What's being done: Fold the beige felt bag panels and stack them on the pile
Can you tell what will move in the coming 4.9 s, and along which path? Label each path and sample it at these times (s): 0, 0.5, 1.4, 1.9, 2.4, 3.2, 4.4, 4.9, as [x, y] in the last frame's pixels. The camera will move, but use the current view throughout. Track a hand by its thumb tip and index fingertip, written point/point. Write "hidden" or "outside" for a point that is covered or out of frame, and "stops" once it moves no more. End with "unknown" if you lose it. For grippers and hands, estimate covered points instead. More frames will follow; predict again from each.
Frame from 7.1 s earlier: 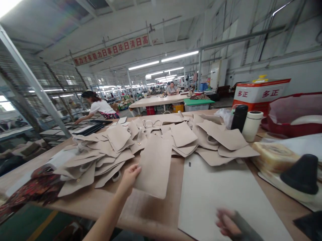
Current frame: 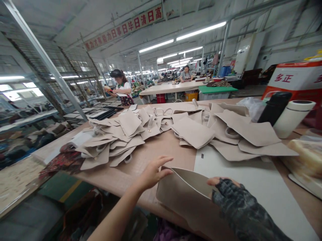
beige felt bag panel: [190, 199] [199, 202] [199, 200] [200, 216] [199, 217] [208, 213] [206, 216] [204, 218]
left hand: [171, 171]/[174, 160] [179, 181]/[182, 183] [184, 177]/[183, 183] [189, 187]/[182, 193] [190, 181]/[187, 193] [186, 194]/[194, 191] [178, 194]/[186, 194] [196, 196]/[200, 198]

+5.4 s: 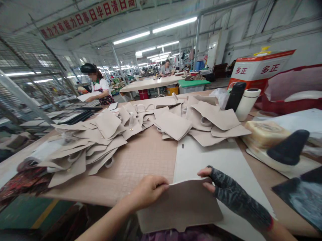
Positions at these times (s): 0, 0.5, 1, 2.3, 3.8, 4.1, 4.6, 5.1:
beige felt bag panel: [181, 204] [188, 208] [186, 206] hidden hidden hidden hidden hidden
beige felt bag panel: [173, 125] [173, 125] [173, 125] [173, 125] [154, 154] [159, 170] [162, 179] [161, 184]
left hand: [166, 188]/[171, 192] [190, 187]/[190, 188] [179, 188]/[180, 192] [180, 154]/[179, 153] [147, 159]/[153, 158] [151, 173]/[153, 170] [155, 180]/[152, 177] [151, 171]/[147, 169]
right hand: [206, 182]/[200, 174] [203, 182]/[197, 177] [209, 179]/[203, 181] unknown

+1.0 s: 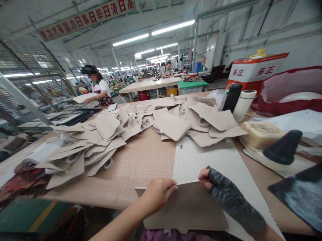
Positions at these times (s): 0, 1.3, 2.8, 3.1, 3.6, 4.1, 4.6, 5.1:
beige felt bag panel: [171, 125] [171, 125] [153, 154] [157, 170] [160, 178] [159, 184] [156, 186] [156, 187]
left hand: [177, 188]/[178, 192] [178, 154]/[177, 153] [146, 159]/[151, 158] [150, 173]/[151, 170] [154, 180]/[150, 177] [150, 171]/[145, 169] [162, 173]/[159, 180] [161, 174]/[159, 181]

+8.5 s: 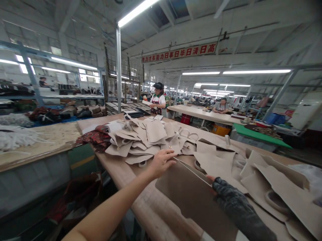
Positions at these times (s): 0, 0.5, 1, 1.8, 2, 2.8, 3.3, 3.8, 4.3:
beige felt bag panel: [194, 195] [201, 202] [206, 201] [204, 199] [204, 196] [209, 200] [221, 205] [223, 208] [226, 215]
left hand: [175, 163]/[178, 156] [179, 170]/[180, 167] [183, 177]/[181, 177] [192, 176]/[193, 180] [189, 173]/[190, 178] [185, 174]/[183, 177] [202, 181]/[203, 182] [215, 181]/[216, 184] [226, 183]/[227, 189]
right hand: [216, 189]/[208, 178] [220, 187]/[212, 177] [226, 182]/[218, 174] [226, 182]/[222, 179] [234, 183]/[229, 179] [246, 183]/[235, 176] [249, 180]/[237, 171] [249, 182]/[238, 174] [245, 187]/[233, 176]

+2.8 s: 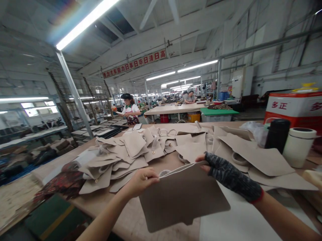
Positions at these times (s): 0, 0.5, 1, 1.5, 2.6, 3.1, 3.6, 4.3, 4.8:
beige felt bag panel: [184, 196] [192, 196] [191, 199] [192, 206] hidden hidden hidden hidden hidden
beige felt bag panel: [191, 151] [191, 151] [191, 151] [191, 151] [191, 151] [197, 158] [201, 179] [186, 213] [182, 219]
left hand: [160, 181]/[160, 185] [174, 181]/[177, 181] [181, 176]/[183, 178] [186, 175]/[190, 179] outside [223, 189]/[221, 178] [185, 193]/[193, 189] [199, 206]/[193, 214] [197, 214]/[186, 212]
right hand: [203, 165]/[197, 162] [203, 162]/[196, 157] [202, 165]/[195, 160] [200, 171]/[192, 164] unknown

